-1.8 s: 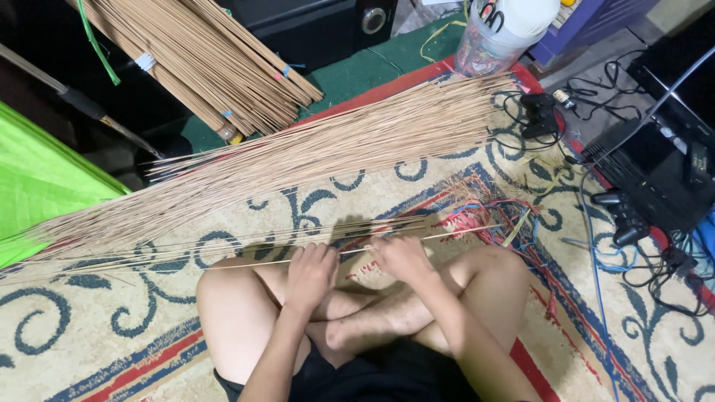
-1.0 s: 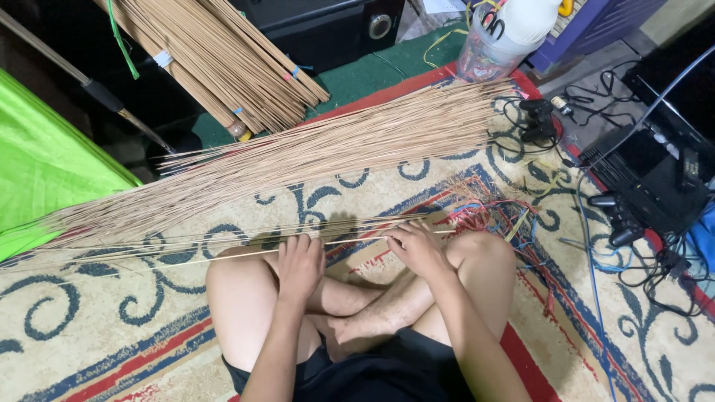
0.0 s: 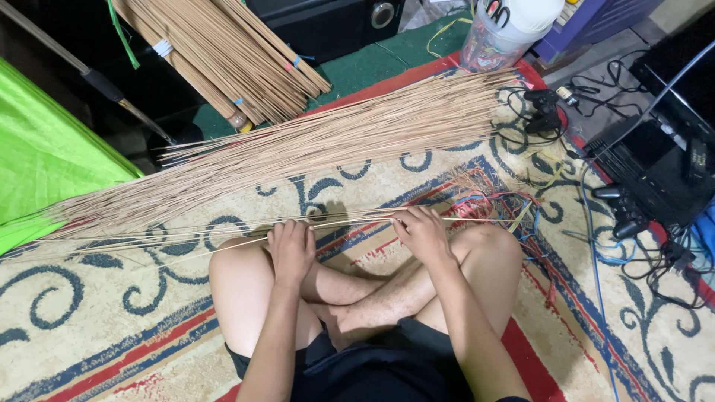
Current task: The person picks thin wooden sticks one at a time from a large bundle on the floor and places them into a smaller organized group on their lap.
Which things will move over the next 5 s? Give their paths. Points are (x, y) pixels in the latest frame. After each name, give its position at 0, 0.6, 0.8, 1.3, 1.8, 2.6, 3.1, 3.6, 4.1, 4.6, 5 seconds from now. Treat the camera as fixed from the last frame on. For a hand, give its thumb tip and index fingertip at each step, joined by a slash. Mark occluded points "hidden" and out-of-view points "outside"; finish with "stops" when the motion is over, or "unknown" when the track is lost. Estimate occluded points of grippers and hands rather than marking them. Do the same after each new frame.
thin wooden stick: (322, 224) (326, 228) (328, 232) (329, 241) (317, 230) (323, 234) (322, 225) stops
left hand: (310, 231)/(305, 233) (312, 233)/(310, 236) (316, 238)/(311, 240) (321, 246)/(318, 247) (294, 238)/(290, 244) (313, 237)/(309, 238) (309, 229)/(302, 234) (316, 232)/(308, 235) (307, 229)/(300, 231) (310, 229)/(303, 235) (312, 230)/(305, 238)
right hand: (393, 221)/(392, 219) (394, 223)/(392, 221) (391, 228)/(389, 226) (390, 239)/(388, 236) (415, 220)/(412, 220) (402, 230)/(403, 226) (406, 220)/(410, 219) (397, 225)/(400, 225) (412, 217)/(411, 214) (412, 214)/(411, 213) (410, 214)/(416, 210)

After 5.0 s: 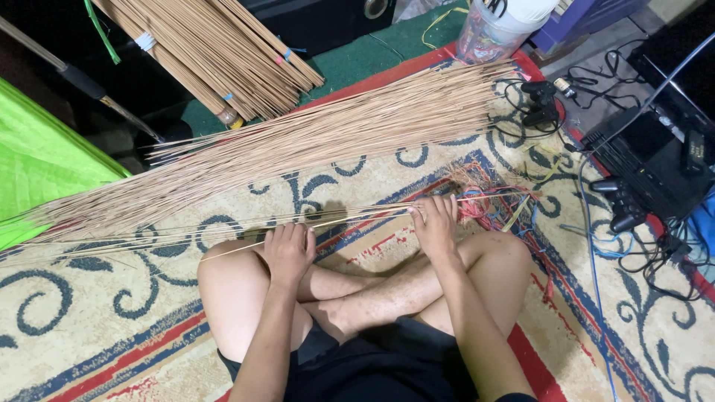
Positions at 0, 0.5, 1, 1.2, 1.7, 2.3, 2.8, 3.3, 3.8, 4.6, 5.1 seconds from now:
thin wooden stick: (324, 224) (326, 227) (316, 222) (319, 224) (323, 234) (318, 236) (320, 238) (325, 232) hidden hidden hidden
left hand: (311, 228)/(303, 236) (315, 232)/(308, 237) (302, 227)/(295, 232) (308, 228)/(301, 234) (316, 236)/(306, 246) (311, 238)/(301, 246) (316, 240)/(307, 246) (319, 232)/(312, 233) (309, 253)/(302, 229) (305, 232)/(299, 229) (325, 237)/(309, 237)
right hand: (409, 210)/(416, 205) (406, 214)/(404, 212) (402, 214)/(403, 213) (401, 215)/(401, 215) (405, 213)/(405, 210) (406, 215)/(402, 212) (399, 219)/(400, 217) (391, 225)/(388, 223) (389, 241)/(386, 219) (385, 221)/(388, 213) (430, 190)/(420, 191)

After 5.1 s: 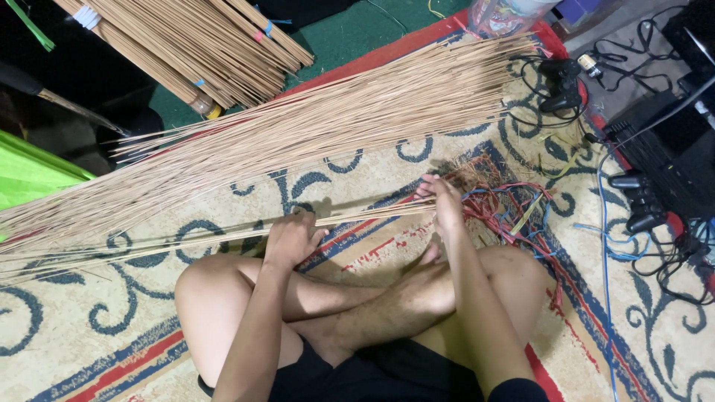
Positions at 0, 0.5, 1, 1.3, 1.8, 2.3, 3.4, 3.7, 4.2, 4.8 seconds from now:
thin wooden stick: hidden hidden hidden hidden (300, 196) (305, 203) (290, 274) (297, 270) (314, 261) (317, 264)
small bunch of thin sticks: (239, 234) (237, 238) (222, 242) stops
left hand: (325, 233)/(308, 231) (323, 228)/(306, 228) (290, 208)/(274, 185) (291, 210)/(276, 188) (283, 203)/(278, 198) (288, 209)/(289, 207) (285, 281)/(281, 292) (292, 278)/(288, 288) (309, 263)/(299, 275) (312, 267)/(302, 276)
right hand: (440, 179)/(428, 179) (408, 198)/(414, 209) (398, 211)/(401, 199) (393, 215)/(395, 204) (393, 210)/(391, 192) (415, 188)/(413, 183) (365, 238)/(372, 233) (387, 224)/(393, 219) (394, 239)/(397, 238) (384, 243)/(389, 241)

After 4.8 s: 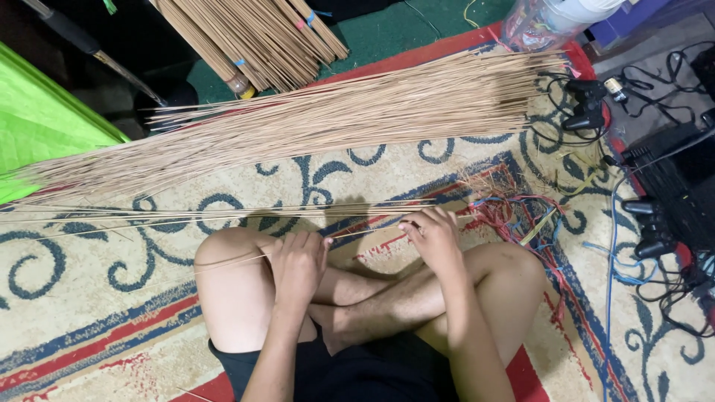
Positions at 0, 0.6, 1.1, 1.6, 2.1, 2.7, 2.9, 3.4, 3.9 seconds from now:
thin wooden stick: (333, 238) (337, 243) (329, 217) (324, 213) (330, 213) hidden hidden hidden hidden
left hand: (328, 240)/(318, 247) (335, 245)/(324, 251) (324, 220)/(313, 223) (320, 216)/(311, 217) (325, 216)/(317, 217) (318, 215)/(311, 216) (320, 215)/(312, 216) (316, 212)/(306, 211) (308, 210)/(299, 209)
right hand: (399, 226)/(404, 225) (389, 233)/(386, 232) (420, 217)/(421, 215) (407, 217)/(406, 216) (405, 224)/(400, 217) (405, 227)/(402, 227) (408, 219)/(407, 219) (418, 214)/(418, 212) (415, 213)/(414, 212)

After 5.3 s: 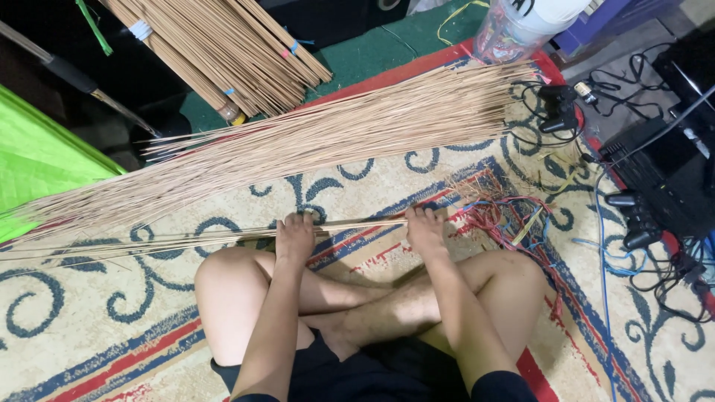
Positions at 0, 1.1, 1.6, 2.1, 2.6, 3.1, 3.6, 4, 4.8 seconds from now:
thin wooden stick: hidden hidden hidden hidden hidden hidden hidden (310, 191) (318, 247)
left hand: (308, 228)/(305, 222) (324, 229)/(317, 228) (323, 231)/(319, 230) (331, 230)/(318, 213) (315, 203)/(295, 179) (312, 203)/(297, 182) (293, 194)/(291, 191) (301, 200)/(302, 195) (301, 260)/(295, 260)
right hand: (411, 229)/(410, 219) (444, 188)/(435, 179) (418, 205)/(422, 226) (404, 208)/(415, 209) (391, 247)/(395, 226) (395, 227)/(394, 216) (393, 229)/(392, 223) (397, 203)/(399, 176) (439, 236)/(446, 233)

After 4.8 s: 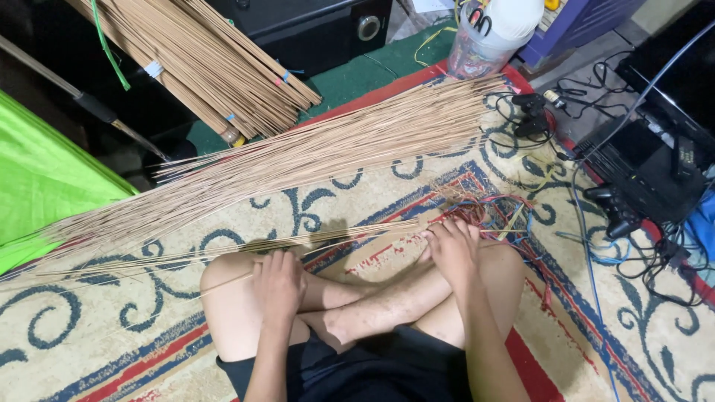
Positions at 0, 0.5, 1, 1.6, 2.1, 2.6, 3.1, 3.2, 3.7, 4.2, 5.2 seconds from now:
thin wooden stick: (313, 252) (344, 270) (330, 261) (335, 263) (327, 257) (348, 271) (332, 259) (332, 267) (346, 279) (324, 271) (317, 245)
left hand: (298, 266)/(292, 266) (337, 274)/(332, 281) (312, 267)/(305, 272) (322, 268)/(316, 273) (301, 267)/(290, 278) (338, 277)/(336, 281) (290, 268)/(284, 277) (315, 272)/(307, 281) (341, 284)/(331, 293) (310, 276)/(301, 284) (289, 251)/(284, 249)
right hand: (424, 236)/(431, 234) (386, 266)/(387, 264) (414, 259)/(409, 255) (405, 260)/(402, 257) (424, 255)/(422, 250) (386, 269)/(381, 269) (425, 258)/(421, 254) (406, 260)/(402, 258) (388, 273)/(383, 271) (418, 260)/(409, 257) (428, 226)/(426, 223)

